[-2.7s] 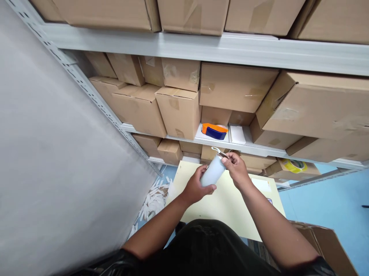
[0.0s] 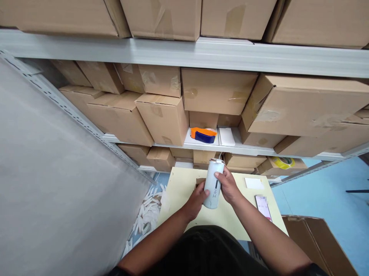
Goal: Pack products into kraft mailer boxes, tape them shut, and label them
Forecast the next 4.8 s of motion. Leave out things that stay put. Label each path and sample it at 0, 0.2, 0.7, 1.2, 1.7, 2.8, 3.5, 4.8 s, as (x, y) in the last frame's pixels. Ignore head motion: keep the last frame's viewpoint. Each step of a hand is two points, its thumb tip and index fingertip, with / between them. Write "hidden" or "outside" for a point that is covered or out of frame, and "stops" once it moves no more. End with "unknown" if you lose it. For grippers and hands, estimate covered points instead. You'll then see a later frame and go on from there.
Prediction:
pale blue bottle: (213, 184) (212, 183) (213, 184) (204, 181) (205, 184) (206, 192) (206, 188) hidden
small green and white product box: (200, 182) (200, 182) (200, 182) (199, 193) (200, 193) (204, 195) (206, 191) (205, 190)
left hand: (210, 191)/(213, 183) (216, 194)/(213, 182) (212, 195)/(210, 181) (201, 201)/(198, 181) (201, 199)/(199, 184) (205, 204)/(203, 187) (202, 198)/(203, 192) (203, 195)/(201, 183)
right hand: (215, 172)/(214, 168) (217, 170)/(215, 165) (218, 172)/(220, 164) (208, 178)/(212, 167) (205, 186)/(208, 174) (206, 191)/(209, 191) (209, 198)/(207, 193) (210, 196)/(211, 185)

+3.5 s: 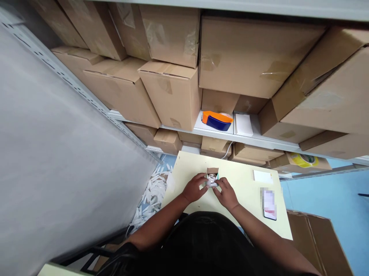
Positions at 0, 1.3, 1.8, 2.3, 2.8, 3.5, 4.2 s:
small green and white product box: (212, 180) (211, 179) (198, 170) (191, 161) stops
orange and blue tape dispenser: (217, 121) (217, 121) (217, 121) (217, 121) (213, 121) (230, 176) (238, 198)
left hand: (207, 186)/(209, 180) (208, 183)/(208, 171) (196, 177)/(194, 165) (185, 169)/(183, 157) (175, 187)/(176, 182) (173, 194)/(175, 192) (199, 217)/(200, 214)
right hand: (214, 187)/(213, 182) (215, 185)/(218, 174) (201, 179)/(201, 167) (197, 165)/(199, 158) (215, 126)/(220, 124) (231, 183)/(235, 182) (240, 205)/(238, 202)

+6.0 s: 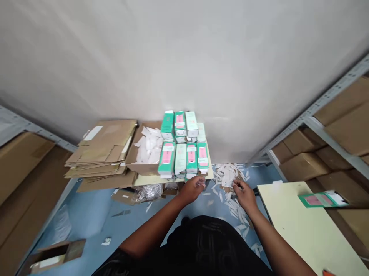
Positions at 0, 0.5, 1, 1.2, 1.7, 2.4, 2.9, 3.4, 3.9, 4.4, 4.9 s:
kraft mailer box with white labels: (107, 137) (107, 137) (107, 137) (110, 143) (103, 144) (125, 135) (248, 191) (323, 234) (341, 229) (323, 234) (318, 232)
left hand: (204, 185)/(205, 181) (145, 165)/(146, 161) (75, 163)/(77, 159) (72, 158)/(71, 157) (60, 153)/(62, 150) (31, 136)/(48, 128) (215, 164)/(218, 153) (315, 203)/(311, 198) (352, 210)/(348, 201) (328, 212)/(330, 214) (320, 208)/(327, 215)
right hand: (233, 184)/(232, 182) (181, 159)/(181, 157) (126, 148)/(129, 148) (116, 141)/(121, 143) (108, 136)/(113, 137) (137, 133)/(150, 123) (289, 233)/(289, 226) outside outside (365, 272)/(356, 268) (349, 266)/(354, 269)

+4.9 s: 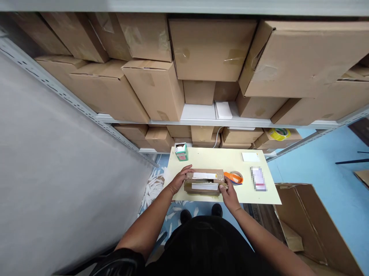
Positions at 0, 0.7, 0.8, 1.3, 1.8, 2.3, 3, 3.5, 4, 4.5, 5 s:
orange and blue tape dispenser: (234, 178) (230, 178) (231, 178) (239, 171) (217, 176) (214, 179) (212, 181) (214, 180) (215, 182) (213, 182) (216, 179)
kraft mailer box with white labels: (204, 182) (204, 185) (205, 185) (211, 183) (209, 187) (208, 189) (207, 191) (207, 190) (207, 189) (207, 187) (212, 186)
left hand: (188, 176)/(194, 172) (191, 176)/(194, 174) (191, 177)/(194, 174) (198, 177)/(201, 174) (200, 176)/(202, 173) (199, 172)/(201, 178) (195, 175)/(196, 182) (189, 172)/(192, 176) (189, 176)/(191, 182) (193, 183)/(192, 171) (205, 190)/(201, 174)
right hand: (221, 185)/(223, 176) (232, 184)/(232, 179) (231, 183)/(232, 180) (237, 175)/(238, 176) (218, 180)/(215, 177) (213, 180)/(217, 182) (210, 182)/(214, 182) (216, 187)/(218, 183) stops

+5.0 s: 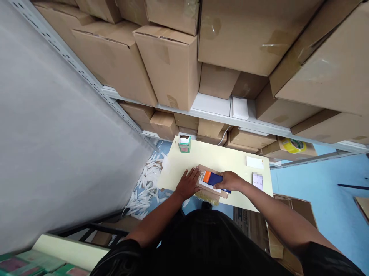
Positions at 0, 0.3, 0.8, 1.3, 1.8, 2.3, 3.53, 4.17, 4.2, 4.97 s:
orange and blue tape dispenser: (214, 179) (237, 186) (241, 191) (237, 198) (237, 185) (240, 185) stops
kraft mailer box with white labels: (209, 186) (211, 183) (214, 182) (214, 182) (213, 183) (213, 181) (211, 178) (215, 179) (215, 179) (210, 191)
left hand: (201, 188)/(200, 171) (199, 186)/(200, 170) (200, 185)/(201, 170) (201, 186)/(201, 169) (199, 181)/(194, 167) (199, 171)/(199, 169) (197, 164)/(199, 170) (197, 176)/(195, 176) (197, 177)/(196, 175) (191, 201)/(183, 190)
right hand: (215, 189)/(217, 182) (241, 196)/(245, 192) (245, 198)/(248, 196) (237, 194)/(238, 199) (236, 188)/(239, 188) (236, 185)/(232, 185) (229, 172)/(224, 175) (232, 180)/(229, 176) (231, 180)/(229, 176) unknown

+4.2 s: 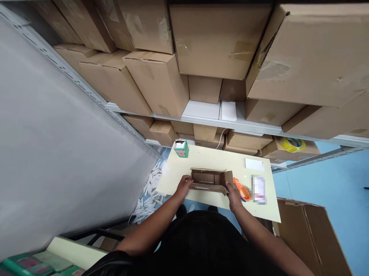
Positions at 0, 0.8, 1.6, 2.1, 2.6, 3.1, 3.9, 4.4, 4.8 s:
kraft mailer box with white labels: (210, 182) (202, 191) outside outside outside outside hidden outside outside
left hand: (192, 180)/(191, 179) (184, 203)/(178, 193) outside unknown

